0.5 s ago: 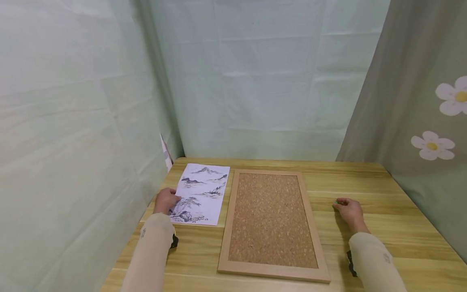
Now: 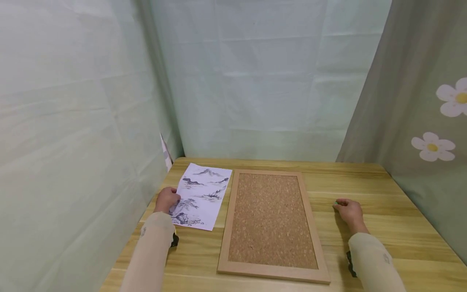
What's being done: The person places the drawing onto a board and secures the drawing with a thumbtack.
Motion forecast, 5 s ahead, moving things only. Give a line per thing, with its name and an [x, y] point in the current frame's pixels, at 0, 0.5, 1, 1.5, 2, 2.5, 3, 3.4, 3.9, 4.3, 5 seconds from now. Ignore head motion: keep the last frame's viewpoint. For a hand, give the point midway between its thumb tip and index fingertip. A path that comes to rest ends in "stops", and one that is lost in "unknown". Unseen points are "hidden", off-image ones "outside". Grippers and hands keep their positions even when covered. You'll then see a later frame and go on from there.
ink landscape drawing on white paper: [201, 195] [203, 197] [201, 193] [198, 177] [198, 177] [199, 177] [200, 178] [200, 180] [198, 183] stops
left hand: [169, 196] [168, 196] [165, 193] [164, 186] [165, 185] [167, 186] [167, 186] [168, 187] [168, 187] [167, 186] [164, 182]
right hand: [330, 204] [330, 204] [330, 204] [330, 204] [304, 202] [284, 192] [270, 188] [262, 179] [256, 172] stops

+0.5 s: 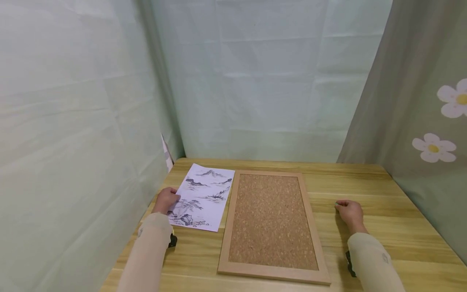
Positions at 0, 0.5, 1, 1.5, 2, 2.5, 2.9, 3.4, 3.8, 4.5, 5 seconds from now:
ink landscape drawing on white paper: [204, 197] [202, 194] [198, 178] [199, 178] [200, 178] [200, 179] [201, 180] [199, 183] stops
left hand: [169, 197] [166, 193] [165, 186] [166, 185] [167, 186] [168, 186] [169, 187] [169, 187] [168, 187] [164, 182] [167, 178]
right hand: [331, 204] [331, 205] [330, 205] [305, 203] [284, 193] [271, 188] [262, 180] [256, 173] stops

